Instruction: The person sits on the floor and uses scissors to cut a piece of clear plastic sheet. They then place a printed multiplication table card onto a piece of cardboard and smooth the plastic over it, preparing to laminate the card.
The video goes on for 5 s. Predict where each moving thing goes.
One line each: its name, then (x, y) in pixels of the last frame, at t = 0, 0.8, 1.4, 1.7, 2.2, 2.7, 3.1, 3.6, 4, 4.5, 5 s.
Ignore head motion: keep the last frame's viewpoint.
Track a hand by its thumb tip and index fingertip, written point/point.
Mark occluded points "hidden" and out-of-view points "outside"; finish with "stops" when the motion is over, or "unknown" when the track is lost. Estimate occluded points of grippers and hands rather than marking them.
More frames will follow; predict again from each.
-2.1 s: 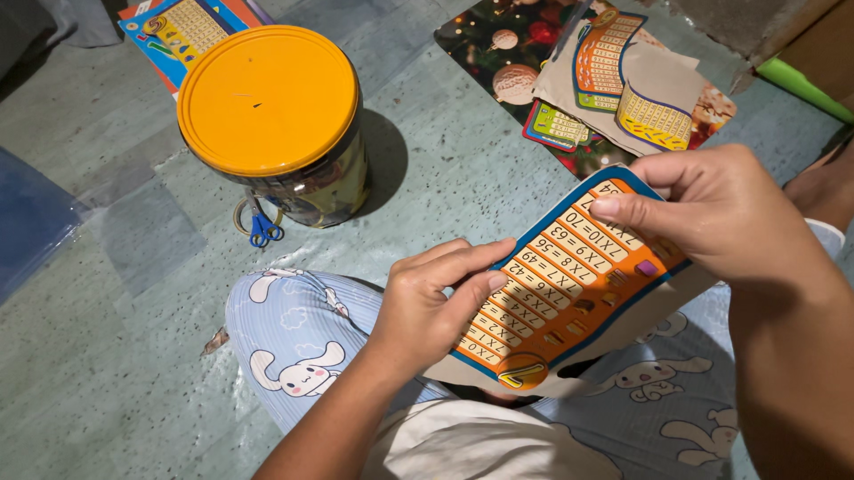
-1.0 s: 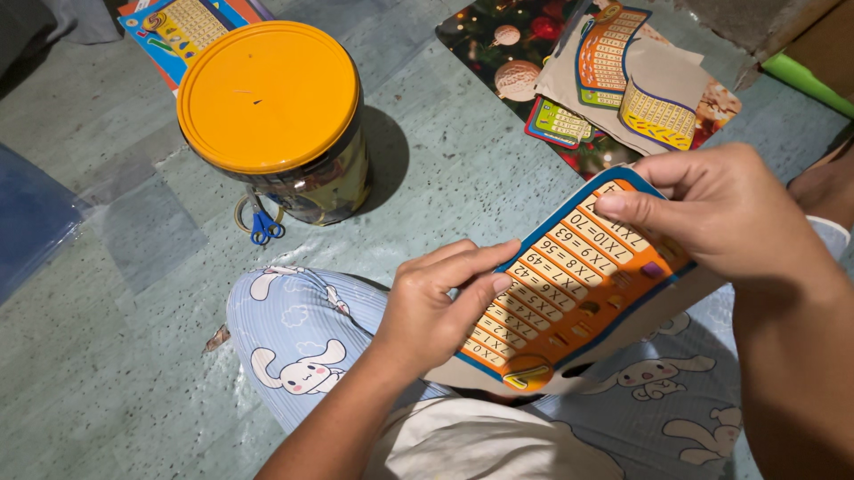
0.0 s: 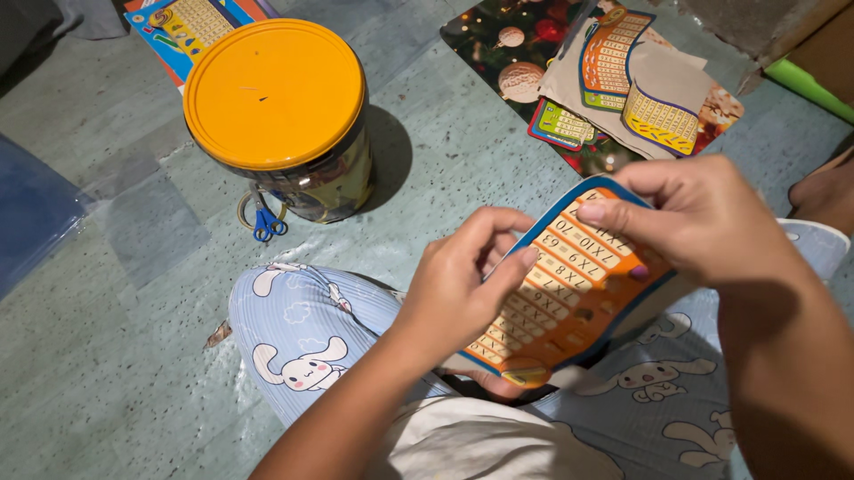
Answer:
orange 7-times multiplication card: (567, 283) (548, 275) (543, 267) (544, 268) (535, 285) (503, 255) (451, 220) (424, 231) (400, 211) (377, 214) (385, 237)
brown cardboard sheet: (640, 315) (644, 302) (647, 328) (646, 327) (634, 331) (597, 283) (524, 228) (488, 228) (449, 204) (378, 173) (387, 190)
plastic tub with yellow lid: (279, 116) (279, 116) (279, 116) (279, 116) (279, 116) (279, 116) (279, 116) (279, 116) (279, 116) (279, 116) (309, 131)
left hand: (530, 257)/(527, 231) (526, 201)/(528, 199) (505, 194)/(509, 188) (505, 196)/(509, 193) (544, 198)/(563, 172) (496, 172)/(509, 159) (416, 160)/(429, 143) (359, 203)/(365, 191) (343, 206)/(342, 195) (329, 223)/(326, 212) (342, 240)/(345, 230)
right hand: (594, 213)/(601, 225) (624, 237)/(607, 211) (655, 231)/(648, 192) (656, 225)/(653, 195) (642, 238)/(637, 205) (585, 196)/(567, 174) (506, 162)/(498, 139) (424, 176)/(400, 164) (387, 167)/(361, 164) (361, 94)/(347, 72) (360, 84)/(355, 63)

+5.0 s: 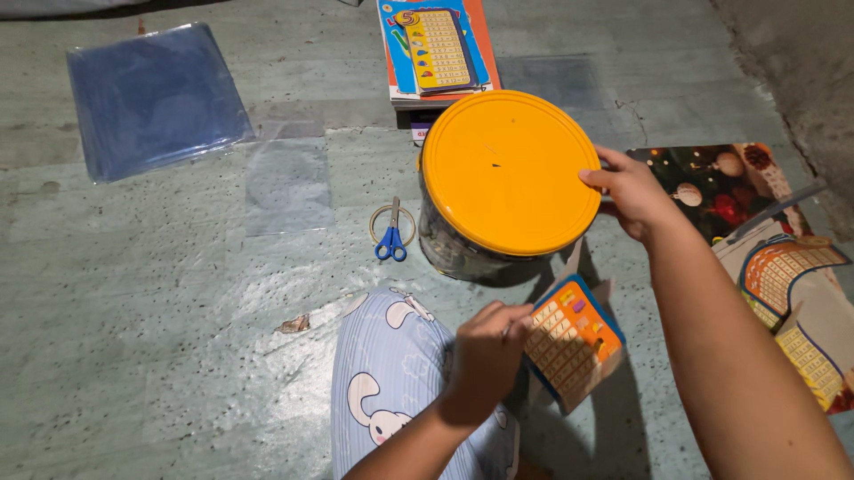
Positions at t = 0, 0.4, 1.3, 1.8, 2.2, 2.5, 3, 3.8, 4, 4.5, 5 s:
orange 7-times multiplication card: (571, 341) (608, 381) outside (749, 450) (684, 403) (672, 399) (647, 393) (669, 400) stops
brown cardboard sheet: (598, 301) (601, 320) outside (795, 396) (770, 397) (726, 356) (707, 338) (706, 361) stops
plastic tub with yellow lid: (507, 185) (534, 192) (620, 283) (637, 282) stops
left hand: (524, 319)/(528, 309) (563, 360)/(573, 347) outside (687, 391)/(698, 379) (618, 354)/(617, 340) (590, 361)/(588, 349) (574, 357)/(573, 344) (576, 365)/(574, 352) (576, 366)/(577, 354) (563, 366)/(578, 373) (570, 370)/(577, 378)
right hand: (584, 174)/(582, 150) (608, 212)/(602, 183) (744, 306)/(675, 297) (808, 381)/(762, 357) (776, 343)/(769, 313) (742, 319)/(740, 290) (671, 366)/(669, 350) (616, 377)/(611, 348) (624, 384)/(610, 347) (622, 385)/(615, 346) (595, 402)/(608, 353)

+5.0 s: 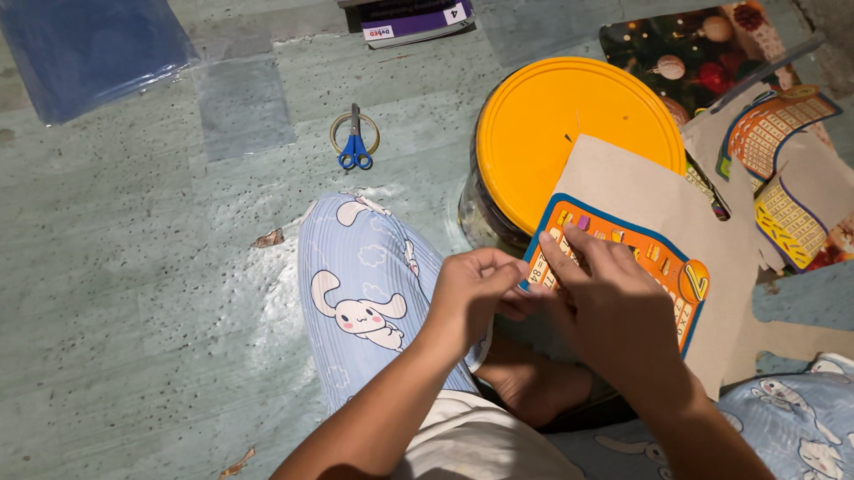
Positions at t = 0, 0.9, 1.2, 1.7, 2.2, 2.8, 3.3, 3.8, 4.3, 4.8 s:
orange 7-times multiplication card: (614, 277) (625, 287) (623, 288) (624, 286) (624, 277) (634, 269) (633, 266) (631, 267) stops
brown cardboard sheet: (653, 237) (664, 240) (664, 243) (666, 241) (664, 231) (675, 222) (673, 219) (672, 220) stops
left hand: (518, 266)/(526, 274) (472, 229)/(481, 230) (472, 210)/(476, 218) (481, 216)/(481, 215) (523, 202)/(519, 194) (547, 223)/(538, 219) (551, 226)/(540, 218) (550, 220)/(539, 215) (555, 220)/(542, 214) (557, 216)/(546, 213)
right hand: (536, 292)/(549, 241) (575, 287)/(555, 242) (571, 288)/(555, 243) (570, 293)/(555, 241) (560, 290)/(552, 235) (563, 282)/(562, 230) (556, 282)/(560, 230) stops

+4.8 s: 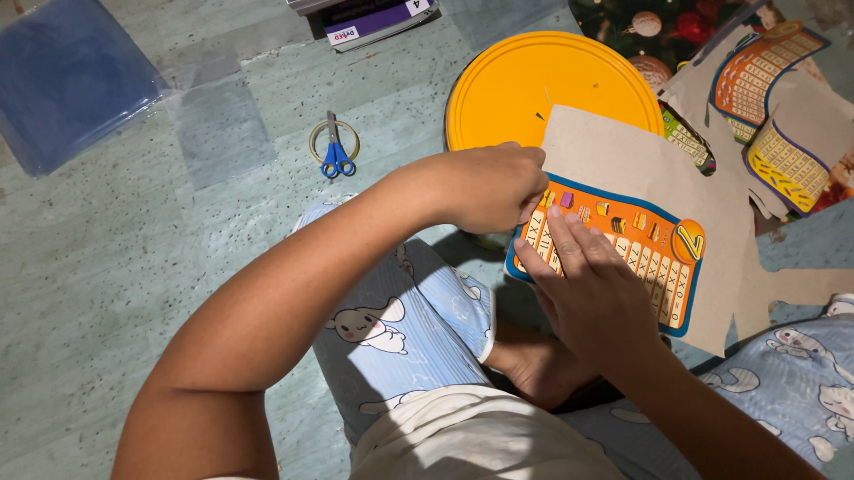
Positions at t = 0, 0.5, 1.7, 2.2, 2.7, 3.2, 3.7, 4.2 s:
left hand: (532, 210)/(522, 208) (533, 211)/(521, 207) (513, 212)/(529, 180) (505, 232)/(498, 267) (518, 221)/(518, 252) (510, 253)/(511, 265) (516, 231)/(512, 259) (511, 257)/(507, 272)
right hand: (535, 272)/(520, 242) (532, 273)/(520, 249) (530, 276)/(516, 250) (539, 288)/(537, 247) (538, 289)/(537, 249) (536, 288)/(539, 248) (540, 292)/(539, 248) (547, 272)/(538, 232)

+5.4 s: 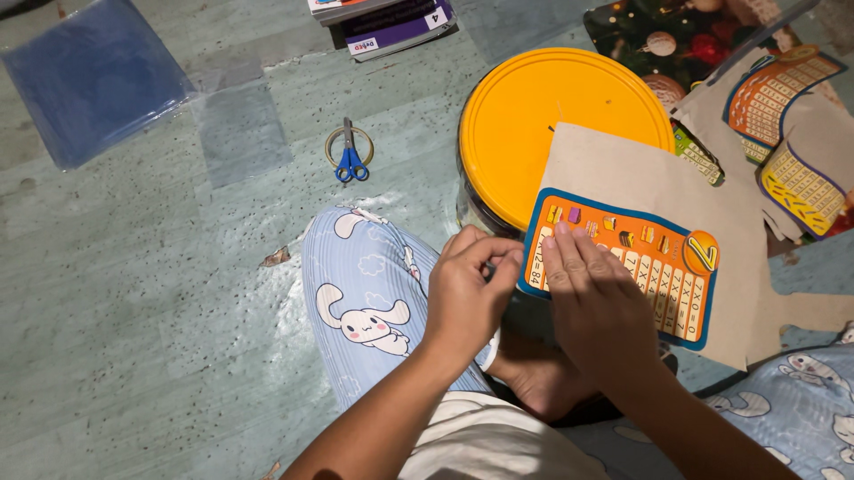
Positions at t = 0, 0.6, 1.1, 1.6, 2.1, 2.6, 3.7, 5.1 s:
orange 7-times multiplication card: (618, 267) (619, 267) (619, 264) (617, 264) (619, 264) (613, 265) (606, 275) (598, 290)
brown cardboard sheet: (649, 219) (650, 219) (654, 215) (651, 218) (651, 218) (648, 217) (637, 225) (630, 238)
left hand: (517, 256)/(517, 252) (518, 253)/(514, 251) (516, 245)/(521, 247) (522, 236)/(524, 240) (519, 271)/(516, 283) (523, 232)/(525, 247) (527, 253)/(525, 273) (524, 273)/(524, 241)
right hand: (556, 279)/(551, 238) (555, 277)/(549, 239) (552, 281)/(551, 237) (556, 282)/(550, 237) (557, 280)/(550, 236) (555, 281)/(549, 238) (534, 328)/(544, 255) (531, 337)/(543, 237)

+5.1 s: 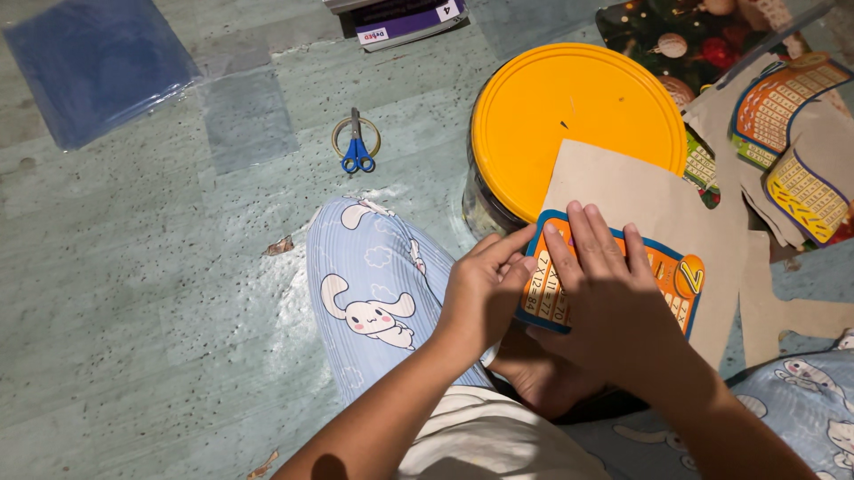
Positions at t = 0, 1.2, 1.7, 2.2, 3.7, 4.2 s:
left hand: (532, 263)/(534, 231) (531, 271)/(531, 241) (530, 242)/(531, 248) (527, 242)/(529, 246) (469, 191)/(472, 192) (476, 191)/(473, 193)
right hand: (536, 328)/(554, 227) (535, 340)/(551, 238) (533, 341)/(555, 234) (555, 267)/(555, 227) (561, 260)/(561, 227) (559, 261)/(562, 227)

